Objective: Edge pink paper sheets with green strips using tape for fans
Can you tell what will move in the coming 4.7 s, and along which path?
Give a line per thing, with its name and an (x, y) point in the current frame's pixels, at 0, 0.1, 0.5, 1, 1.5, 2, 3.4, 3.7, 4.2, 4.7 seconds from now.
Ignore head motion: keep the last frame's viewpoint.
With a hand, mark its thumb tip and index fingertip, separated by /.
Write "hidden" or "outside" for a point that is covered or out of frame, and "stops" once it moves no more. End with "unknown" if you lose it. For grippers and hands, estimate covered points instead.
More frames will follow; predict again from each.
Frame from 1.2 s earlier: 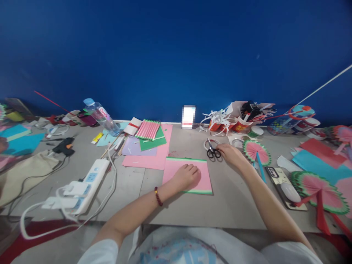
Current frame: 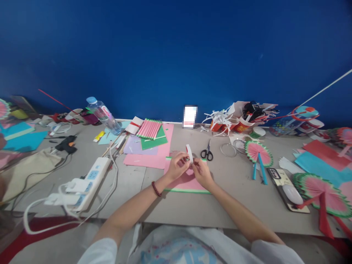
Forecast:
right hand: (193, 165)/(191, 163) (193, 166)/(190, 164) (196, 163)/(196, 155) (200, 160)/(196, 156) (200, 162)/(196, 156) (200, 162)/(195, 156) (199, 162)/(195, 156) (199, 159)/(198, 154) (202, 160)/(200, 159) (199, 160)/(199, 158)

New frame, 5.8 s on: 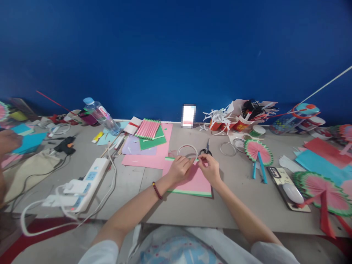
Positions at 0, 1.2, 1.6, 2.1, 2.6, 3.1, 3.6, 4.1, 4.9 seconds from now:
white tape roll: (188, 154) (188, 154) (188, 152) (195, 154) (190, 150) (183, 146) (186, 147) (188, 150) (188, 150)
black-handled scissors: (207, 150) (207, 150) (207, 150) (209, 150) (211, 150) (211, 158) (202, 168) (201, 167) (199, 167)
left hand: (190, 164)/(196, 160) (189, 164)/(195, 159) (189, 163)/(191, 161) (190, 164)/(194, 163) (186, 161)/(191, 162) (184, 160)/(184, 160) (183, 161)/(183, 163) stops
right hand: (201, 159)/(198, 158) (201, 159)/(197, 159) (206, 156)/(202, 153) (208, 154)/(212, 157) (212, 154)/(214, 155) (215, 159)/(206, 164) (209, 171)/(204, 175) (207, 172)/(201, 172) (202, 173)/(202, 172)

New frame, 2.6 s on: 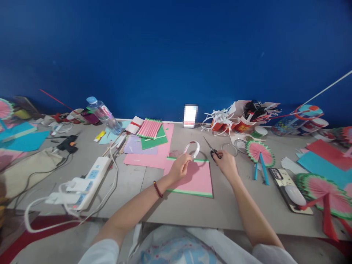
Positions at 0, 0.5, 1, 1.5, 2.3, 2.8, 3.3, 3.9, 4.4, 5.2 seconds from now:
white tape roll: (192, 150) (185, 146) (187, 147) stops
black-handled scissors: (212, 150) (213, 158) (204, 168) stops
left hand: (187, 161)/(192, 162) (185, 160)/(186, 160) (185, 161)/(184, 163) stops
right hand: (213, 154)/(215, 155) (217, 160)/(207, 164) (211, 172)/(206, 175) (209, 173)/(203, 173) (204, 173)/(203, 172) (203, 173)/(203, 173) (204, 173)/(204, 173) (204, 173)/(205, 173) (205, 173)/(204, 174) (208, 173)/(204, 176)

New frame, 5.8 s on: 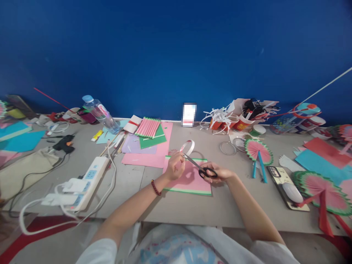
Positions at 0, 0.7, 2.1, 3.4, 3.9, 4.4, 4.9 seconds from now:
white tape roll: (187, 148) (187, 148) (184, 147) (185, 149) (190, 151) (191, 152) (180, 143)
black-handled scissors: (201, 168) (201, 168) (202, 167) (206, 151) stops
left hand: (184, 162)/(182, 166) (184, 162)/(182, 166) (184, 157)/(183, 162) (190, 160)/(191, 161) (191, 163)/(194, 163) (192, 164)/(195, 163) (182, 154)/(187, 153)
right hand: (208, 173)/(203, 176) (209, 173)/(204, 177) (209, 170)/(204, 175) (206, 154)/(206, 154) (199, 160)/(199, 162) (198, 164)/(199, 170) (195, 162)/(194, 164)

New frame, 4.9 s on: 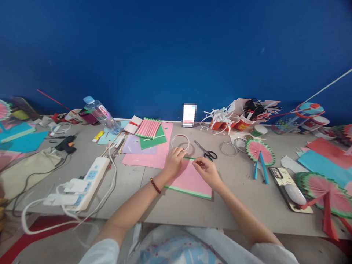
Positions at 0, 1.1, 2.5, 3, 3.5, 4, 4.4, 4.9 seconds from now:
pink paper sheet with green edges: (189, 177) (189, 177) (193, 174) (200, 178) stops
left hand: (182, 155)/(188, 153) (191, 161)/(193, 162) (191, 172)/(192, 169) (198, 182)/(197, 175) (199, 182)/(197, 171) (198, 182)/(198, 169) (198, 182)/(197, 170) (198, 182)/(199, 168)
right hand: (195, 163)/(194, 165) (197, 162)/(196, 164) (200, 162)/(199, 163) (202, 163)/(201, 165) (202, 161)/(201, 164) (202, 161)/(200, 163) (201, 162)/(199, 163) (203, 164)/(201, 165)

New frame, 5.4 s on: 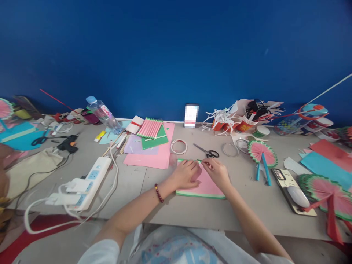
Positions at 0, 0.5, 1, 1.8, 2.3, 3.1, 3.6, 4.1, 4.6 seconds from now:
left hand: (201, 183)/(201, 168) (201, 183)/(201, 167) (195, 166)/(197, 165) (195, 166)/(196, 167) (195, 164)/(194, 166) (194, 165)/(195, 167) (193, 169)/(196, 166) (200, 181)/(198, 173) (198, 177)/(196, 173)

